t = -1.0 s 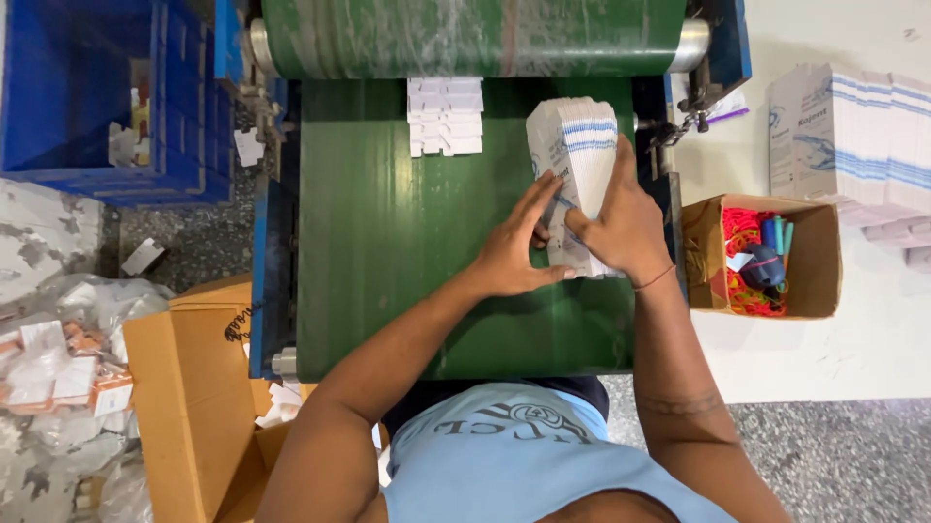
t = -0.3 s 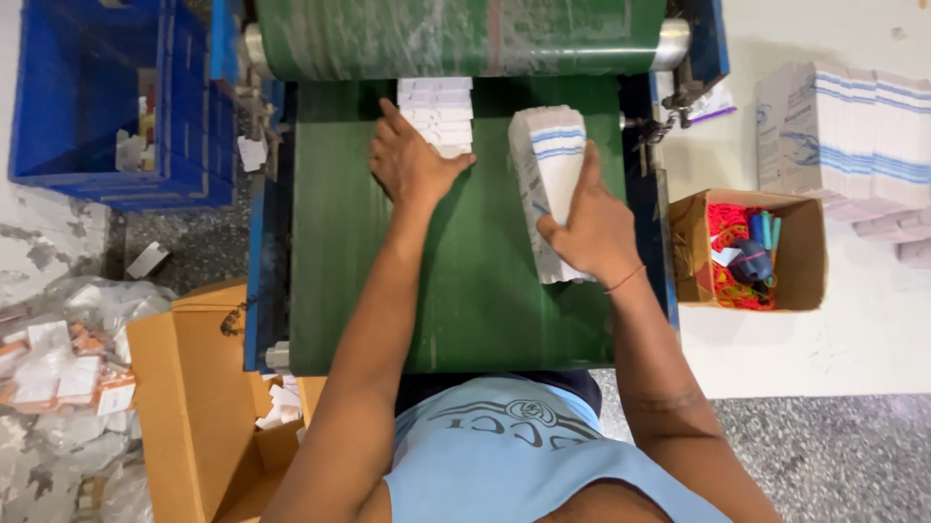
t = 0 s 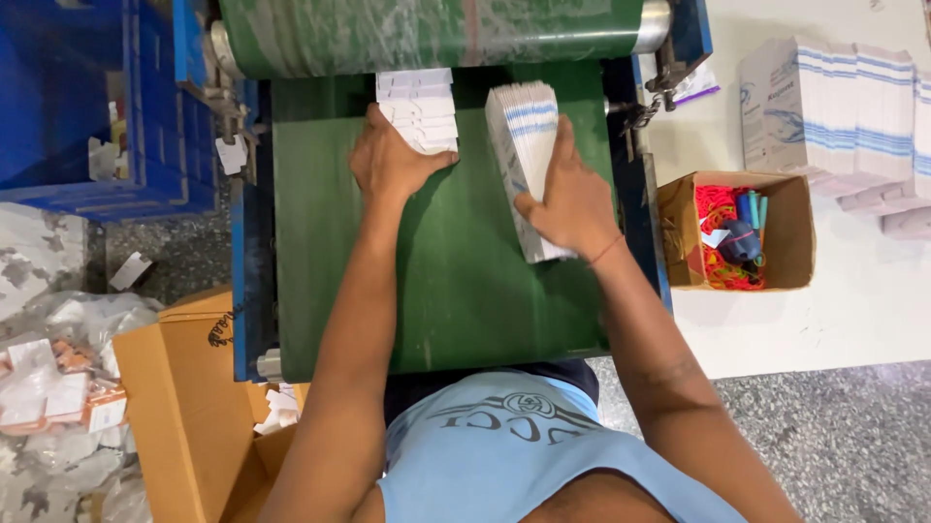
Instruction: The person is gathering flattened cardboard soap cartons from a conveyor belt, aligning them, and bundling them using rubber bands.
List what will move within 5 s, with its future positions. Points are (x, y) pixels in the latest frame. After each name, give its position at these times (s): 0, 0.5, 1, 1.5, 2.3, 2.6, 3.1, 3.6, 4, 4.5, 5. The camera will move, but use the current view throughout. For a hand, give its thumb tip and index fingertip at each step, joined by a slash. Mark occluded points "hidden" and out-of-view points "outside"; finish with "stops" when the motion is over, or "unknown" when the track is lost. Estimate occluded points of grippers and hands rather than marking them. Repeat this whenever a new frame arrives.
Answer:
thick stack of flattened white and blue cartons: (528, 167) (522, 174) (524, 177) (521, 178) (524, 169) (524, 170) (528, 174) (525, 178) (533, 182) (531, 188) (531, 191)
small batch of flattened soap cartons: (419, 110) (419, 129) (408, 206) (504, 181) hidden hidden hidden hidden hidden hidden hidden
left hand: (452, 161)/(382, 114) (404, 106)/(394, 109) (374, 245)/(356, 213) (535, 286)/(497, 179) (524, 264)/(507, 157) (526, 270)/(507, 154) (535, 272)/(500, 153) (543, 279)/(495, 163) (539, 284)/(504, 164) (539, 288)/(504, 168) (537, 294)/(506, 171)
right hand: (523, 199)/(575, 116) (517, 202)/(560, 116) (521, 203)/(570, 121) (529, 317)/(553, 179) (525, 260)/(526, 154) (526, 262)/(529, 162) (516, 223)/(573, 112) (518, 206)/(578, 126) (526, 207)/(584, 133) (525, 212)/(582, 138) (527, 215)/(583, 141)

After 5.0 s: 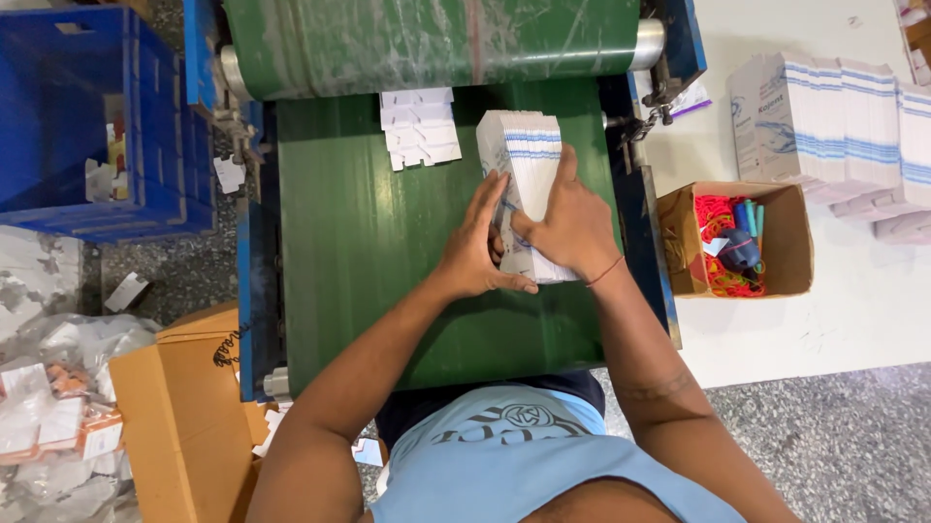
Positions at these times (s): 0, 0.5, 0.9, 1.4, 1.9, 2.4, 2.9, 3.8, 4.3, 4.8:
thick stack of flattened white and blue cartons: (524, 192) (524, 199) (523, 200) (524, 201) (508, 175) (509, 168) (512, 163) (519, 184) (526, 162) (518, 164)
small batch of flattened soap cartons: (419, 126) (419, 126) (419, 126) (419, 126) (419, 126) (399, 98) (402, 111) (494, 180) (538, 177) hidden
left hand: (533, 292)/(499, 173) (533, 298)/(498, 182) (533, 302)/(498, 183) (531, 305)/(499, 184) (392, 228)/(386, 218) (376, 81)/(353, 76) (377, 111)/(363, 101) (456, 260)/(454, 211) (519, 264)/(500, 154) (523, 258)/(499, 149)
right hand: (520, 216)/(572, 142) (518, 223)/(570, 150) (519, 224)/(572, 150) (519, 225)/(573, 151) (501, 194)/(556, 123) (504, 190)/(556, 116) (504, 185)/(560, 110) (489, 205)/(563, 128) (520, 254)/(526, 164) (519, 254)/(524, 166)

